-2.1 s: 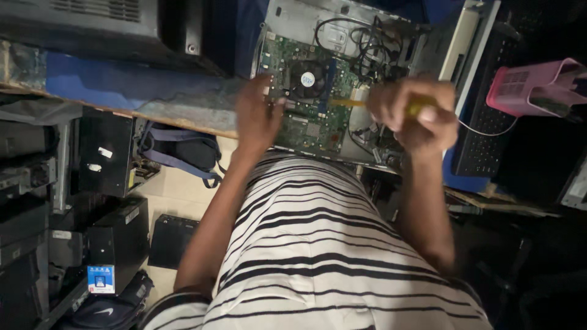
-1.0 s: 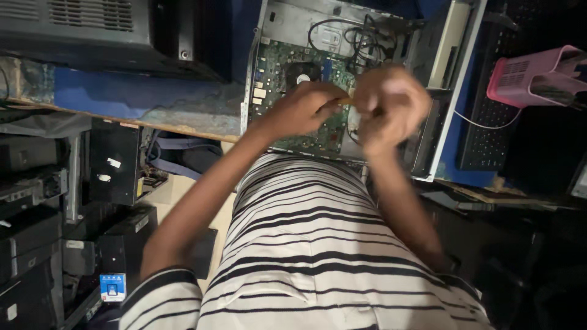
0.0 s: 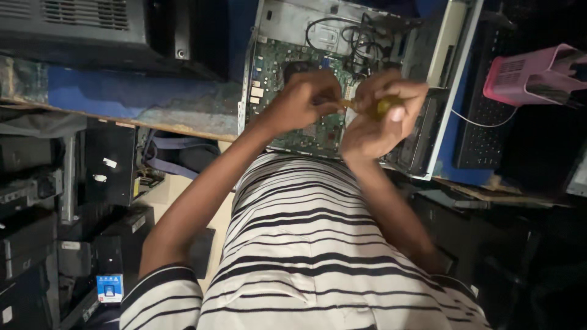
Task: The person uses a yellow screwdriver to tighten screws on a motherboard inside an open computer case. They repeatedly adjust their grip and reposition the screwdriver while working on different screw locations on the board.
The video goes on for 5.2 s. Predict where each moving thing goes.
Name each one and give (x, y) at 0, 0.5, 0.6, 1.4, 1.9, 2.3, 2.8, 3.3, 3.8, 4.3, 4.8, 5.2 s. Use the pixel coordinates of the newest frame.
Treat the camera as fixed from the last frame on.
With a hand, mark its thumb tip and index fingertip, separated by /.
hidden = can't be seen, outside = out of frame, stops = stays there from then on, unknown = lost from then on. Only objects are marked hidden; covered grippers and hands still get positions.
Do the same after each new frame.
yellow screwdriver: (369, 105) (367, 94) (362, 97) (368, 101) (425, 111) (368, 73) (349, 67) (296, 20) (311, 9) (321, 31) (299, 15) (281, 18)
left hand: (341, 108)/(338, 97) (330, 97)/(344, 105) (330, 98)/(342, 105) (342, 106)/(346, 110) (260, 101)/(260, 80) (262, 107)/(261, 87) (263, 106)/(261, 87) (301, 43)/(297, 38) (298, 41)/(287, 36) (311, 64)/(305, 51) (290, 53)/(290, 46) (286, 39)/(285, 31)
right hand: (396, 104)/(383, 95) (371, 112)/(365, 116) (376, 101)/(361, 96) (380, 106)/(371, 104) (537, 106)/(473, 122) (447, 67)/(411, 69) (411, 51)/(385, 72) outside outside outside/(351, 8) outside outside

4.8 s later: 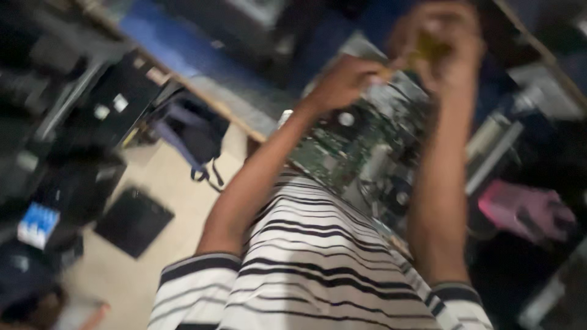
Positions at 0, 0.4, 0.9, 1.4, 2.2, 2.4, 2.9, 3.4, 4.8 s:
yellow screwdriver: (415, 57) (404, 50) (402, 57) (429, 59) (392, 98) (378, 115) (374, 102) (365, 104) (370, 107)
left hand: (381, 82)/(383, 76) (389, 69)/(392, 62) (389, 74)/(389, 64) (387, 75)/(391, 70) (360, 113)/(365, 108) (360, 117)/(356, 114) (356, 114)/(357, 103) (351, 112)/(349, 97) (352, 118)/(364, 117)
right hand: (442, 24)/(425, 38) (453, 15)/(426, 25) (420, 33)/(422, 36) (434, 64)/(439, 48) (408, 103)/(387, 102) (411, 99)/(384, 111) (395, 107)/(378, 103) (367, 107)/(374, 95) (379, 133)/(397, 99)

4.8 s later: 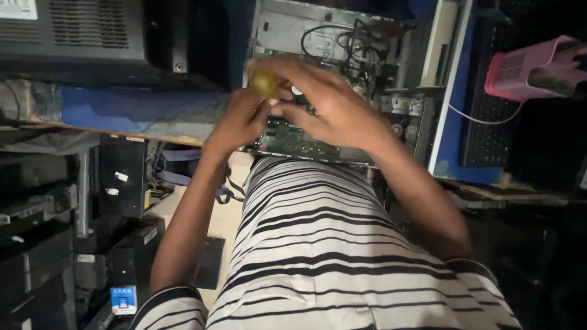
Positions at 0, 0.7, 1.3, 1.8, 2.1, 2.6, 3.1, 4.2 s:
yellow screwdriver: (268, 88) (366, 36) (366, 48) (354, 40) (365, 44) (352, 41) (369, 30) (355, 32)
left hand: (272, 103)/(281, 95) (348, 59)/(350, 53) (348, 66)/(346, 54) (339, 59)/(348, 57) (350, 61)/(353, 44) (342, 51)/(347, 46) (349, 53)/(353, 46) (347, 53)/(343, 42)
right hand: (277, 109)/(266, 72) (376, 41)/outside (379, 49)/(360, 22) (357, 6)/(351, 36) outside/(385, 12) outside/(367, 17) outside/(368, 4) outside

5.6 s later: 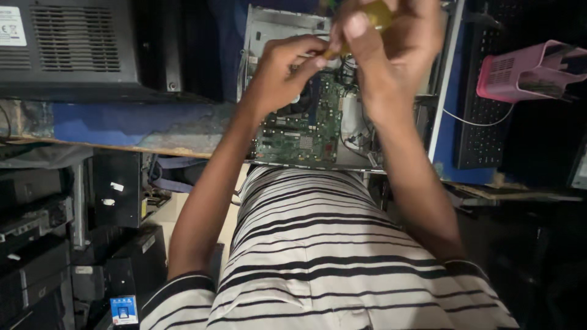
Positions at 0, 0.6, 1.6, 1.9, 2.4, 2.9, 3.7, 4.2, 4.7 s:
yellow screwdriver: (349, 39) (311, 40) (288, 35) (296, 39) (280, 45) (303, 27) (302, 34) (295, 23) (310, 16)
left hand: (322, 61)/(329, 49) (294, 60)/(297, 49) (309, 51)/(297, 35) (309, 51)/(297, 23) (308, 41)/(298, 30) (315, 38)/(304, 24) (323, 41)/(314, 38) (318, 40)/(313, 20) (323, 44)/(320, 21)
right hand: (351, 14)/outside (311, 15)/(315, 15) outside/(276, 5) (281, 24)/(287, 37) outside/(276, 9) outside/(295, 13) outside/(301, 11) outside/(298, 6) outside/(304, 12)

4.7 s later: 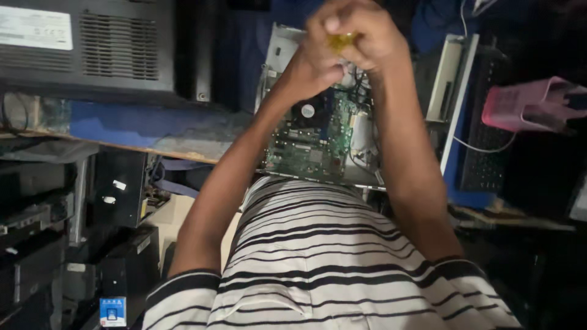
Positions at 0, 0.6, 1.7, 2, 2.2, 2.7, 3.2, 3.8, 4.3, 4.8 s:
yellow screwdriver: (338, 45) (334, 55) (320, 46) (314, 56) (307, 48) (347, 51) (323, 58) (317, 57) (338, 58) (327, 50)
left hand: (344, 70)/(344, 49) (343, 78)/(339, 63) (334, 73)/(337, 48) (316, 71)/(315, 63) (323, 75)/(311, 46) (335, 81)/(329, 67) (335, 82)/(335, 60) (342, 67)/(318, 25) (340, 74)/(325, 60) (316, 71)/(311, 67)
right hand: (335, 20)/(336, 43) (336, 21)/(325, 49) (325, 3)/(319, 34) (300, 42)/(297, 49) (293, 54)/(298, 63) (339, 41)/(325, 45) (317, 38)/(321, 56) (326, 26)/(322, 56) (370, 40)/(337, 39) (313, 50)/(322, 42)

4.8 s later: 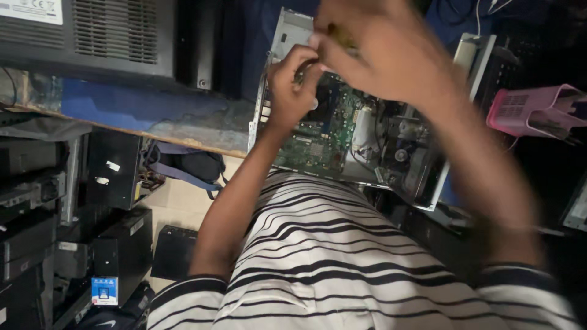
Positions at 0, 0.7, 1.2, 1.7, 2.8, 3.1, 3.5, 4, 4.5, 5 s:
yellow screwdriver: (336, 40) (335, 53) (343, 46) (353, 79) (422, 178) (425, 182) (425, 185) (424, 172) (411, 157) (427, 169)
left hand: (322, 62)/(316, 58) (324, 64)/(328, 55) (329, 70)/(319, 63) (330, 93)/(330, 82) (281, 138)/(286, 129) (281, 139)/(285, 129) (281, 139)/(285, 130) (314, 141)/(323, 128) (381, 147)/(378, 150) (395, 160)/(398, 149)
right hand: (322, 41)/(331, 33) (369, 5)/(351, 23) (357, 11)/(345, 44) (402, 67)/(352, 82) (490, 191)/(454, 198) (492, 198)/(458, 204) (492, 204)/(456, 208) (485, 195)/(444, 181) (453, 144)/(413, 157) (467, 182)/(450, 172)

